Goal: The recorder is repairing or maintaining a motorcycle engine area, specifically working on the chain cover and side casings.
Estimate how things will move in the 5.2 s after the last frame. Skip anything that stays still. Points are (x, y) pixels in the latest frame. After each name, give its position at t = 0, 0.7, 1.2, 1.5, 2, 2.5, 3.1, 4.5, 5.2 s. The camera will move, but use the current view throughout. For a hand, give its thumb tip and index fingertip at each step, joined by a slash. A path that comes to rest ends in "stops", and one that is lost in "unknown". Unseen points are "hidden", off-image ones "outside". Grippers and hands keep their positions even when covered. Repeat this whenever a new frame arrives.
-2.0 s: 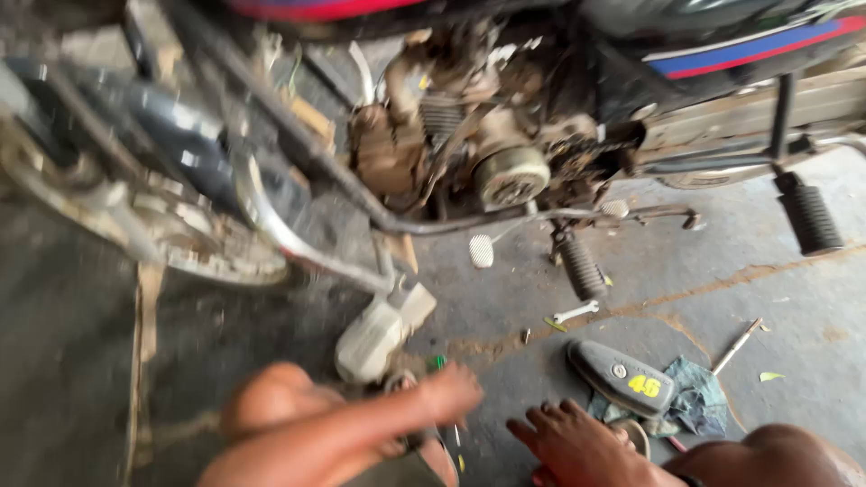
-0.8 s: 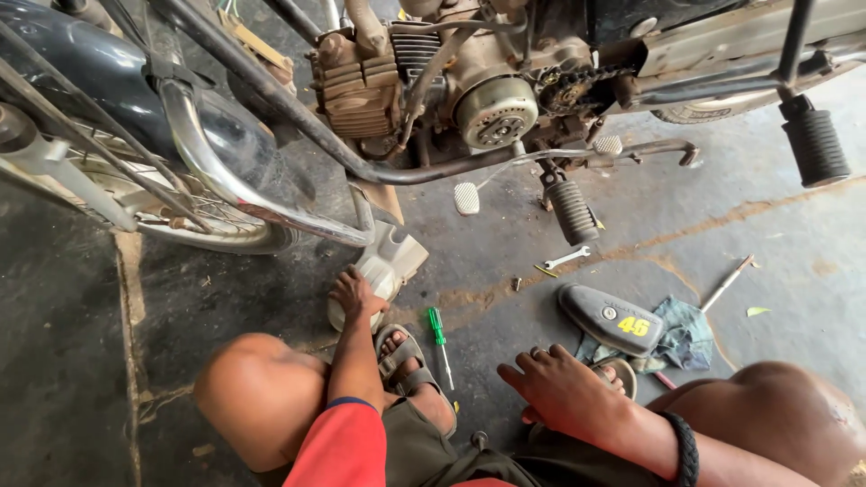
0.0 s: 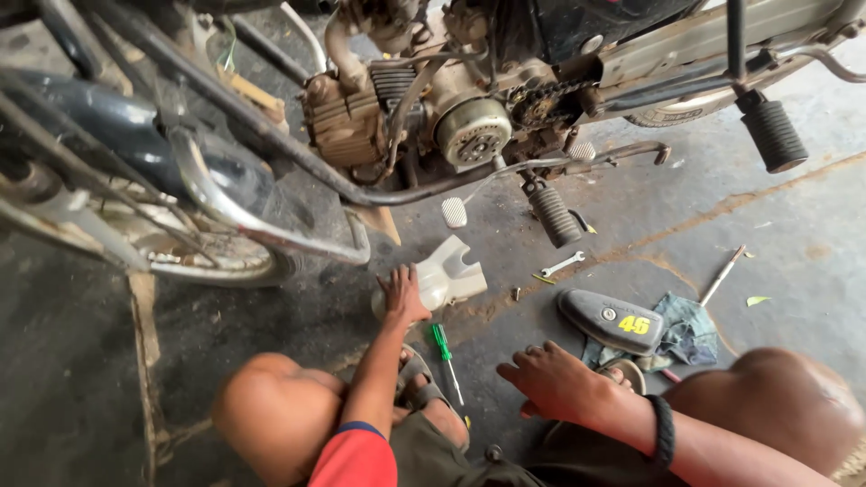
metal gear shift lever: (514, 166) (499, 150) (495, 157) (498, 162) (499, 163) (505, 164) (504, 165) (519, 171) (491, 266)
left hand: (427, 317)/(408, 263) (453, 231)/(447, 228) (441, 199)/(453, 203) (436, 197)/(446, 211) (436, 199)/(447, 213) (444, 204)/(454, 217) (438, 205)/(449, 215) (448, 221)/(457, 220) (440, 147)/(433, 133)
right hand: (528, 420)/(504, 371) (592, 148)/(584, 155) (588, 153)/(566, 156) (588, 160)/(568, 165) (584, 161)/(570, 167) (590, 160)/(569, 168) (582, 160)/(554, 175) (593, 153)/(577, 160) (521, 172)/(527, 177)

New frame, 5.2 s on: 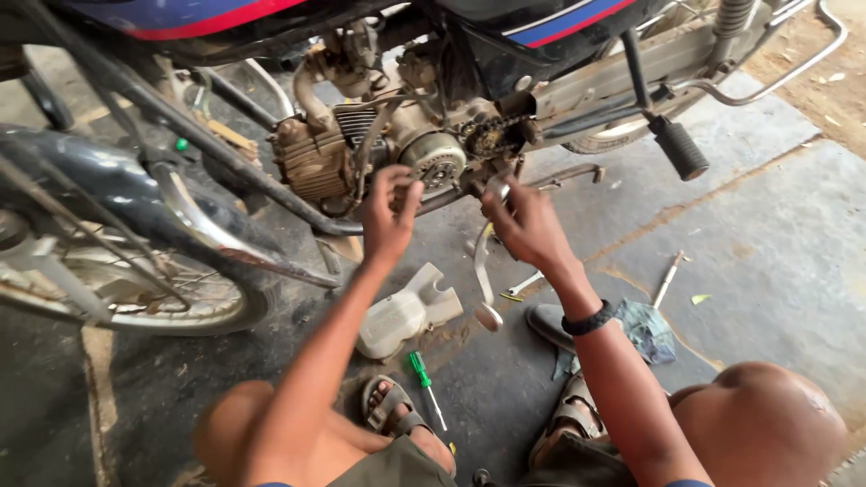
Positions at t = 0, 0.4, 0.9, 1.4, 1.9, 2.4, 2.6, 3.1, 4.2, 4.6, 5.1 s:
silver engine side cover: (407, 314) (407, 314) (407, 314) (407, 314) (407, 314) (407, 314) (409, 306) (412, 305) (416, 312) (416, 293) (443, 244)
metal gear shift lever: (483, 246) (480, 331) (487, 359) (490, 355) (487, 357) stops
left hand: (414, 180)/(406, 169) (453, 311)/(453, 267) (457, 345)/(454, 299) (422, 314)/(413, 273) (416, 319)/(407, 276) (418, 319)/(410, 276) (423, 319)/(413, 280) (413, 333)/(405, 299) (418, 322)/(407, 287) (407, 300)/(398, 272) (392, 215)/(376, 212)
right hand: (488, 195)/(494, 200) (460, 276)/(467, 271) (498, 308)/(494, 316) (517, 309)/(510, 318) (513, 309)/(522, 312) (498, 313)/(518, 305) (458, 298)/(477, 285) (430, 292)/(453, 284) (439, 276)/(449, 281) (449, 261)/(460, 260) (520, 193)/(514, 208)

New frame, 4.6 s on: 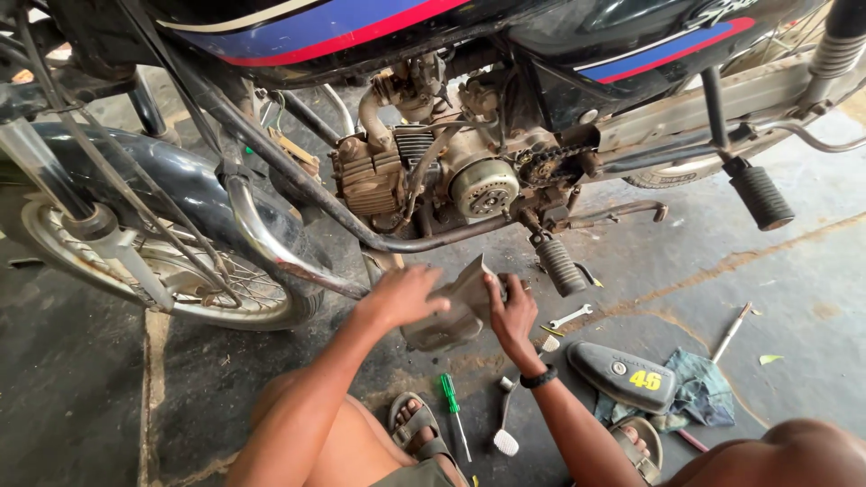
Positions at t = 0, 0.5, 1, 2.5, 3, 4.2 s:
silver engine side cover: (455, 308) (488, 262) (526, 205) (527, 195) (526, 190) (521, 180)
left hand: (444, 313)/(437, 284) (440, 231)/(424, 225) (423, 211)/(426, 218) (468, 207)/(440, 222) (465, 199)/(442, 216) (481, 197)/(449, 212)
right hand: (489, 277)/(500, 277) (572, 220)/(563, 233) (629, 171)/(611, 183) (613, 170)/(599, 176) (599, 167)/(598, 173) (572, 171)/(600, 155)

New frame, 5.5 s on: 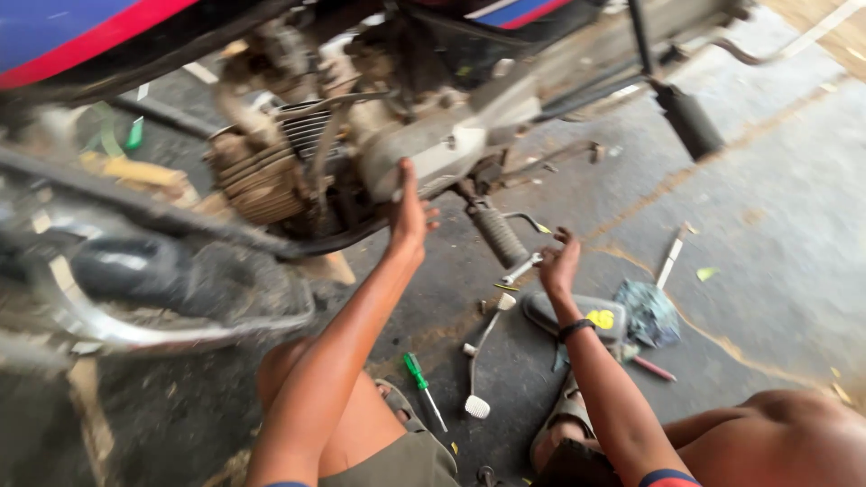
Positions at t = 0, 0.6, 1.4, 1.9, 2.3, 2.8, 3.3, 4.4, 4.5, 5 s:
silver engine side cover: (449, 142) (469, 138) (473, 133) (468, 132) (462, 129) (458, 132) (461, 129) (468, 130) (467, 130) (484, 148)
blue-grey rag: (648, 314) (647, 309) (606, 239) (522, 337) stops
grey side panel with yellow 46: (578, 315) (578, 315) (548, 239) stops
T-wrench with red handle: (664, 275) (664, 275) (664, 275) (664, 275) (666, 287) (607, 267) (570, 325) (595, 328) (596, 327) (608, 321)
left hand: (409, 164)/(415, 178) (410, 159)/(406, 179) (416, 157)/(410, 177) (412, 158)/(415, 182) (411, 157)/(412, 182) (413, 157)/(418, 185) (416, 153)/(414, 176) (414, 136)/(410, 151) (411, 137)/(417, 148) (422, 155)/(412, 201)
right hand: (556, 248)/(563, 232) (644, 313)/(658, 312) (596, 232)/(594, 214) (587, 276)/(591, 277) (636, 319)/(654, 325) (580, 282)/(571, 290) (574, 326)/(572, 333) (585, 328)/(578, 334) stops

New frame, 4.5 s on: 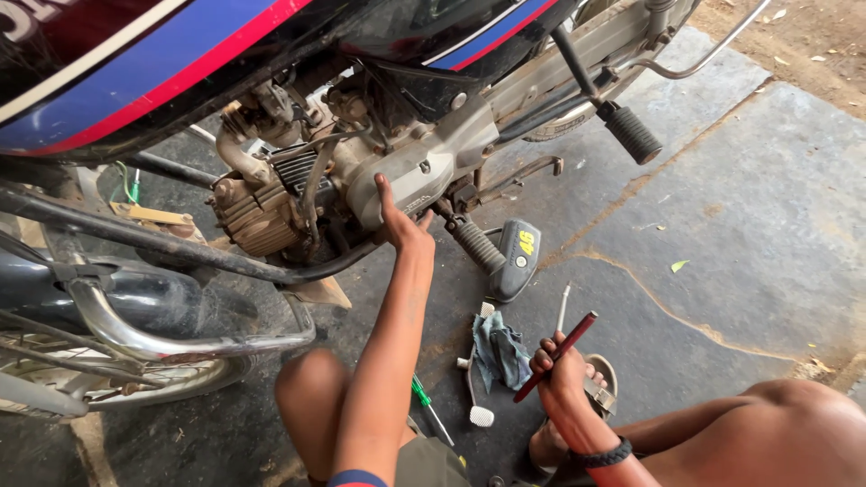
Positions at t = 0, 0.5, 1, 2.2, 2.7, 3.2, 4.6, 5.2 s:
silver engine side cover: (422, 165) (436, 179) (407, 319) (361, 331) (346, 334) stops
T-wrench with red handle: (560, 325) (566, 316) (583, 303) (518, 276) (490, 284) (470, 286) (489, 277) (479, 246)
left hand: (380, 176)/(389, 186) (391, 191)/(389, 233) (363, 376)/(371, 374) (326, 349)/(349, 381) (405, 247)/(415, 245) (418, 202)/(431, 203) (415, 205)/(428, 203) (438, 244)/(480, 241)
right hand: (561, 332)/(556, 341) (562, 329)/(555, 338) (577, 333)/(566, 338) (518, 360)/(516, 351) (504, 361)/(500, 353) (499, 346)/(493, 343) (512, 347)/(526, 306) (524, 336)/(525, 307)

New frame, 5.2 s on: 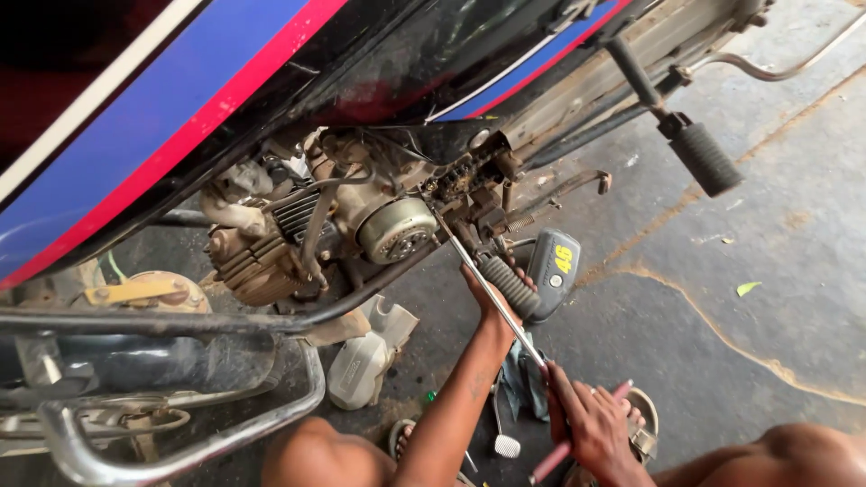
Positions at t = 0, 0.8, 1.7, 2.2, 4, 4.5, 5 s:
T-wrench with red handle: (501, 307) (503, 323) (490, 303) (486, 314) (419, 320) (424, 324) (468, 293)
left hand: (459, 264)/(507, 262) (462, 273)/(502, 280) (458, 260)/(497, 266) (425, 224)/(431, 220) (406, 255)/(389, 228) (411, 241)/(389, 217) (447, 214)/(423, 185)
right hand: (554, 391)/(557, 361) (560, 411)/(564, 384) (546, 390)/(548, 361) (524, 392)/(526, 355) unknown

